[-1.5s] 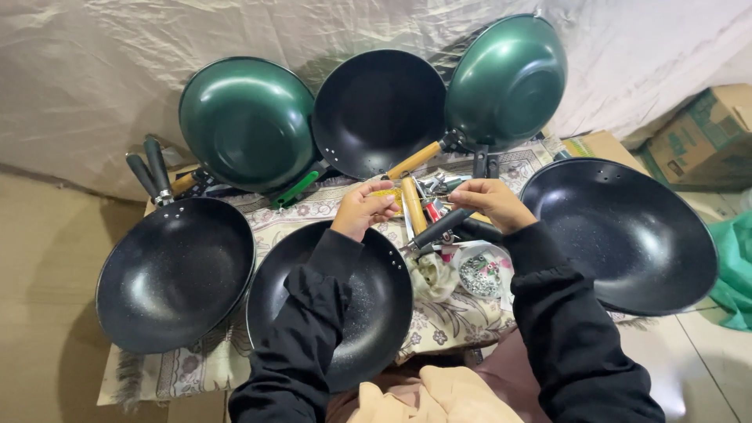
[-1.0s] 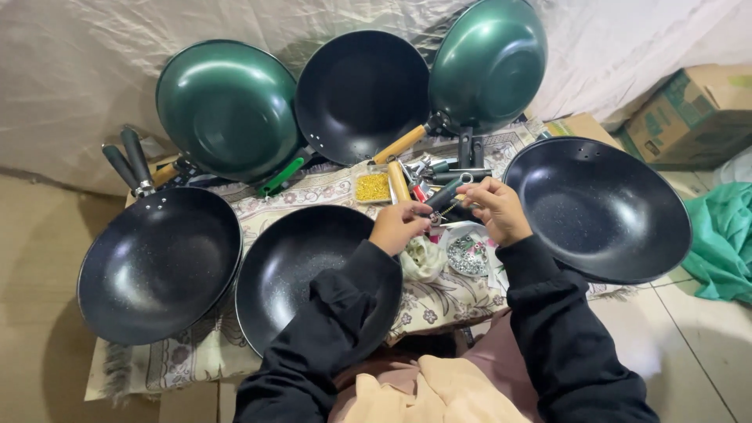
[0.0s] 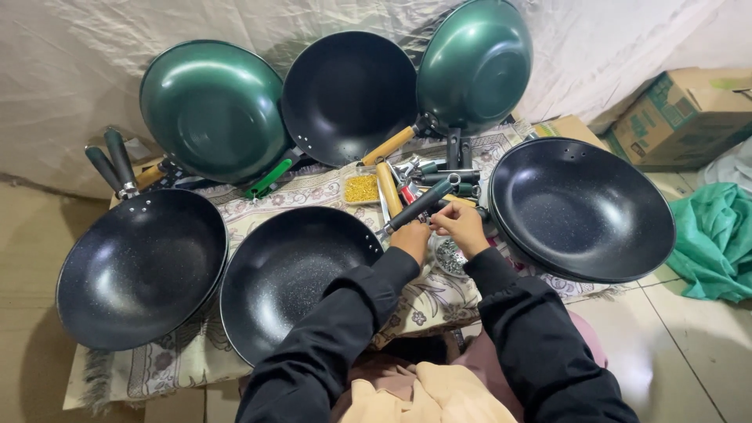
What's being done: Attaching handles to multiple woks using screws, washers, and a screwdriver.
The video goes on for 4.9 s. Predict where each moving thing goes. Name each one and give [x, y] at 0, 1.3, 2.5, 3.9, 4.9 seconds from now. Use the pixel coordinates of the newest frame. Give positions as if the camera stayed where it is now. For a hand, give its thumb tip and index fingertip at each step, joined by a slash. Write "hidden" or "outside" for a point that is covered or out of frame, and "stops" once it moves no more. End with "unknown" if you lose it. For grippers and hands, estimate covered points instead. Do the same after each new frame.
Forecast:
left hand: [421, 236]/[421, 236] [415, 233]/[407, 210] [403, 232]/[409, 214] [400, 231]/[409, 219] [414, 239]/[406, 228]
right hand: [432, 219]/[437, 218] [428, 217]/[430, 213] [417, 229]/[417, 217] [412, 229]/[412, 224] [412, 236]/[411, 228]

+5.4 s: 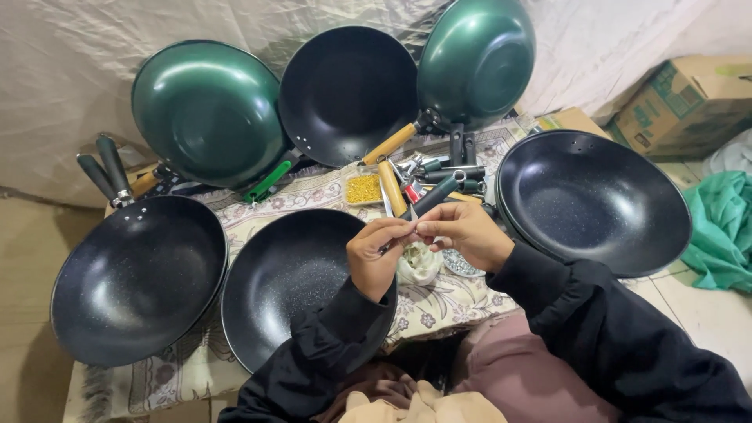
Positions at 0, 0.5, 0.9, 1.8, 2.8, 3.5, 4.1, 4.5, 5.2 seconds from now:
left hand: [419, 234]/[414, 228] [423, 237]/[416, 231] [423, 236]/[414, 230] [411, 234]/[397, 206] [411, 235]/[388, 200] [405, 235]/[389, 202] [407, 234]/[395, 209] [419, 240]/[399, 212] [412, 238]/[396, 215]
right hand: [418, 230]/[417, 225] [420, 234]/[421, 229] [420, 237]/[421, 234] [417, 229]/[416, 223] [417, 226]/[414, 217] [419, 224]/[413, 224] [424, 223]/[400, 218] [417, 225]/[411, 224] [416, 229]/[406, 224]

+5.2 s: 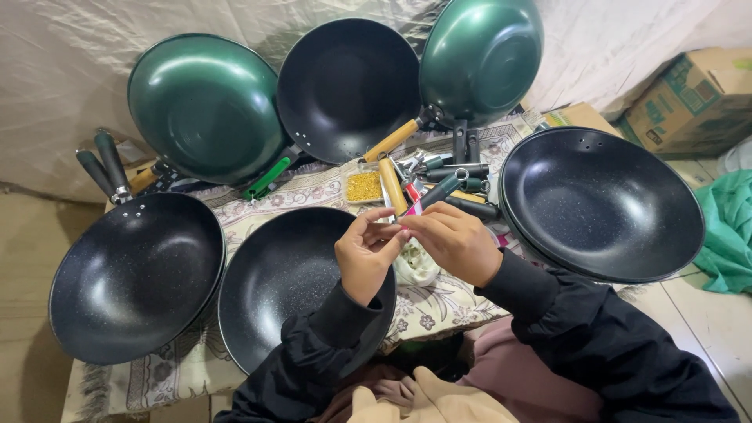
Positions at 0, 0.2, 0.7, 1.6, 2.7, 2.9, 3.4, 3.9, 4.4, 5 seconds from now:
small pink label tag: [409, 214] [410, 214] [403, 221] [403, 219] [403, 220] [403, 218] [403, 219] [404, 220] [404, 223] [378, 228]
left hand: [410, 234]/[394, 210] [408, 235]/[393, 211] [407, 232]/[403, 224] [405, 230]/[403, 221] [404, 238]/[394, 228] [403, 236]/[391, 225] [405, 237]/[392, 226] [403, 238]/[391, 226] [405, 234]/[393, 227] [375, 231]/[373, 223]
right hand: [413, 226]/[403, 221] [413, 227]/[401, 220] [414, 224]/[403, 211] [411, 225]/[401, 204] [410, 230]/[407, 224] [409, 229]/[408, 223] [409, 233]/[406, 225] [411, 233]/[405, 227] [414, 231]/[410, 228] [417, 246]/[412, 240]

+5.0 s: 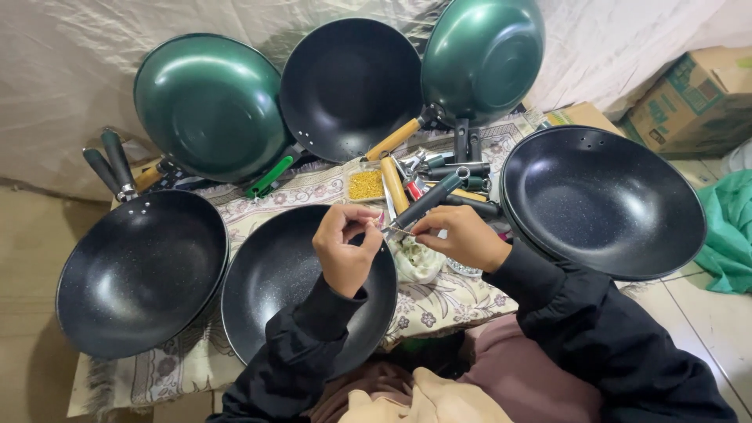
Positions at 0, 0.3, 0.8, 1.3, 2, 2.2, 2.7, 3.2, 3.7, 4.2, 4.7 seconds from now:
small pink label tag: [380, 220] [381, 233] [403, 243] [437, 213] [474, 181] [475, 181] [502, 180] hidden hidden hidden hidden
thin tag string: [399, 230] [401, 235] [415, 231] [446, 200] [478, 167] [481, 166] [489, 165] [484, 172] stops
left hand: [376, 223]/[374, 215] [367, 225]/[367, 216] [385, 218]/[390, 207] [421, 194]/[419, 179] [478, 163]/[470, 149] [479, 162]/[471, 149] [472, 171]/[468, 169] [481, 168]/[478, 182] [483, 162]/[478, 172] [485, 172]/[483, 166] [485, 171]/[485, 169]
right hand: [418, 239]/[413, 233] [419, 241]/[414, 236] [429, 230]/[425, 226] [460, 196]/[453, 184] [484, 169]/[485, 163] [488, 169]/[488, 163] [509, 163]/[512, 166] [491, 177]/[493, 178] [488, 173]/[485, 169] stops

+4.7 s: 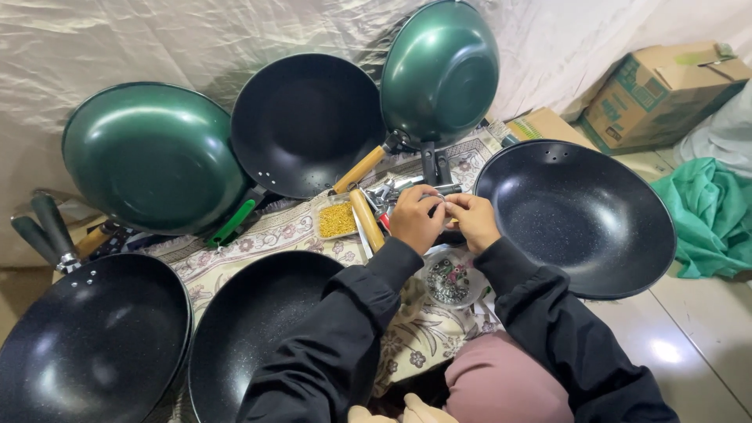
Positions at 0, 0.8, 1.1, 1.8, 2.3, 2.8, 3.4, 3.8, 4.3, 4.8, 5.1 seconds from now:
left hand: [440, 206]/[440, 204] [441, 201]/[437, 202] [439, 199]/[439, 200] [434, 202]/[435, 199] [434, 203]/[430, 189] [440, 207]/[434, 193] [436, 210]/[434, 191] [434, 208]/[426, 192] [435, 205]/[420, 191] [433, 211]/[421, 193] [431, 212]/[425, 195]
right hand: [445, 205]/[443, 201] [459, 200]/[447, 203] [453, 198]/[443, 196] [442, 202]/[448, 183] [443, 208]/[442, 197] [441, 213]/[440, 195] [441, 216]/[438, 189] [438, 214]/[439, 196] [439, 210]/[441, 205] stops

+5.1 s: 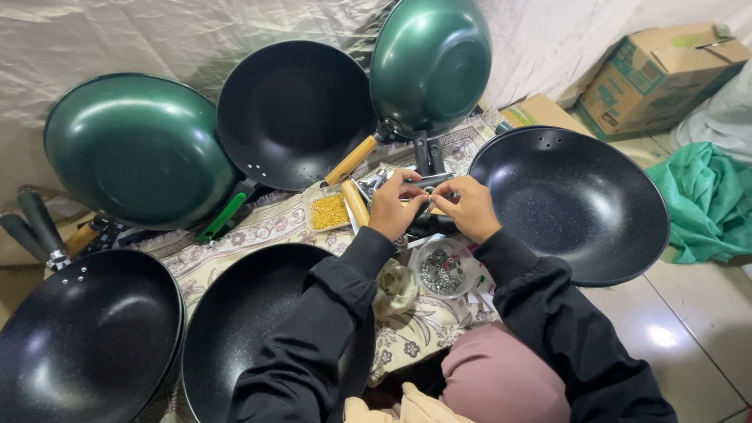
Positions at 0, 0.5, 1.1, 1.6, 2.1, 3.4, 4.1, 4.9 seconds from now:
left hand: [426, 199]/[419, 182] [426, 197]/[428, 185] [429, 195]/[430, 189] [430, 194]/[432, 192] [433, 196]/[427, 195] [431, 201]/[425, 186] [431, 201]/[423, 192] [419, 204]/[416, 197]

